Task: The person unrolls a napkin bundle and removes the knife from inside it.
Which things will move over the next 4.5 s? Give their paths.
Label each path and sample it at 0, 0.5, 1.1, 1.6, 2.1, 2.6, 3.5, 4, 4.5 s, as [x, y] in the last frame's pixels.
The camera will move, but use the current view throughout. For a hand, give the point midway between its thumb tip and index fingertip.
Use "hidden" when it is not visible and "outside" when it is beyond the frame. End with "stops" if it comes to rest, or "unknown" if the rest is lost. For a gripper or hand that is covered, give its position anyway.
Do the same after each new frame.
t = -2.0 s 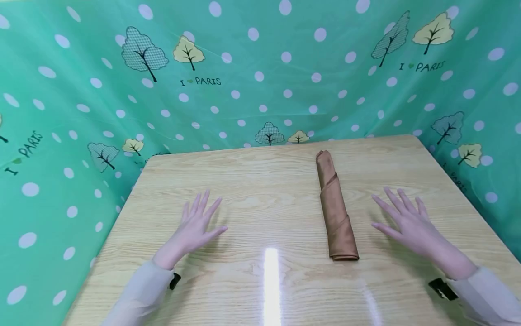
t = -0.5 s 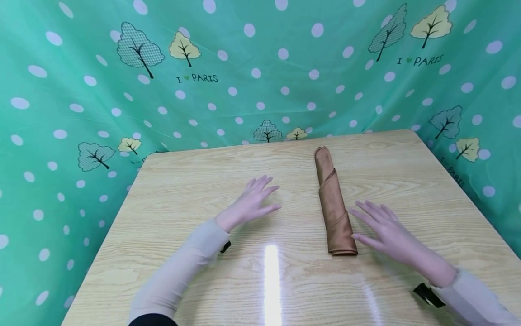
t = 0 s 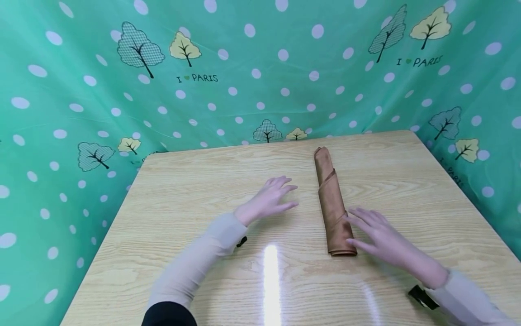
left hand: [295, 196] [312, 198] [326, 204] [332, 207] stops
right hand: [345, 232] [341, 238] [337, 241] [336, 243] [333, 242] [333, 242] [334, 238] [346, 232] [358, 227]

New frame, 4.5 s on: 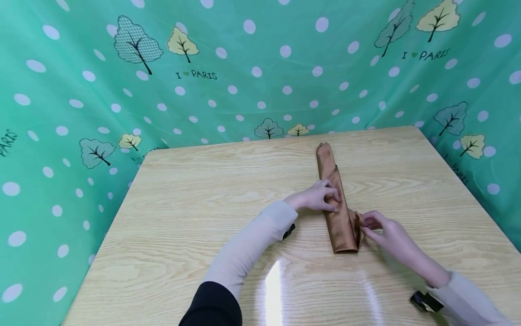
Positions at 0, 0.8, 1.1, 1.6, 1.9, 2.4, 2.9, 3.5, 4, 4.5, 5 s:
left hand: [336, 207] [336, 208] [335, 208] [337, 210] [336, 208] [335, 208] [336, 209] [343, 197] [347, 200] [346, 204] [344, 206]
right hand: [361, 226] [375, 224] [379, 224] [369, 233] [365, 237] [361, 245] stops

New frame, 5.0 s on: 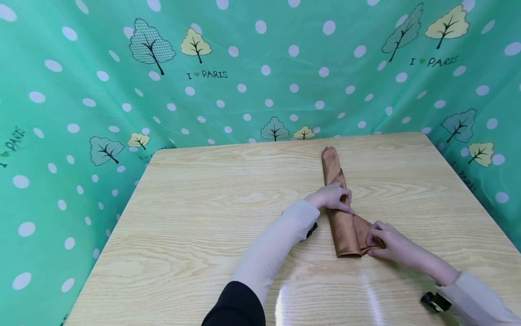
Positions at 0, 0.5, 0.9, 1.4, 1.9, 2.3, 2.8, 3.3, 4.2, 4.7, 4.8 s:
brown satin napkin: [343, 216] [342, 215] [340, 216] [338, 216] [333, 214] [332, 214] stops
left hand: [349, 209] [347, 209] [342, 208] [333, 205] [321, 205] [316, 205] [311, 207] [318, 202] [327, 201] stops

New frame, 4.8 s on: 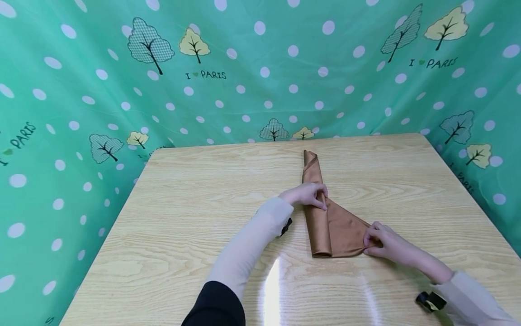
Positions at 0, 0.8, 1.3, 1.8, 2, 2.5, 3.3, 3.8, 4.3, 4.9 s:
brown satin napkin: [327, 216] [327, 216] [326, 216] [327, 215] [326, 215] [322, 215] [314, 214] stops
left hand: [325, 204] [324, 207] [321, 204] [320, 201] [317, 200] [306, 198] [292, 198] [290, 200] [295, 194] [302, 196]

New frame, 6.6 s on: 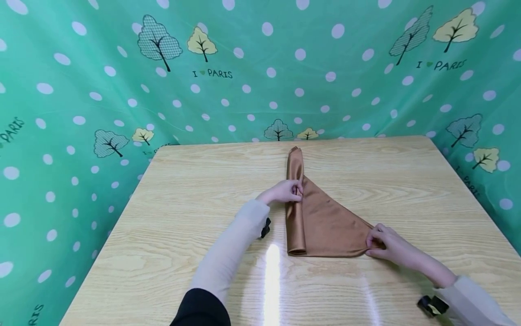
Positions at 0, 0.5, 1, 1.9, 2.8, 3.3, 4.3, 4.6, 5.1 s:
brown satin napkin: [314, 215] [312, 214] [311, 213] [305, 213] stops
left hand: [299, 197] [298, 195] [291, 192] [272, 194] [274, 189] [283, 196] [282, 199] [281, 199] [276, 196]

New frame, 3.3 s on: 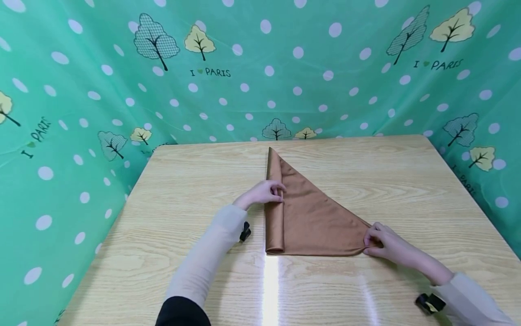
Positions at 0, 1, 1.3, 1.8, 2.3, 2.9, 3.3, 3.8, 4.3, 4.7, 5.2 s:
left hand: [282, 196] [281, 198] [280, 198] [274, 195] [267, 191] [255, 189] [250, 190] [249, 190] [261, 191] [264, 197] [261, 201]

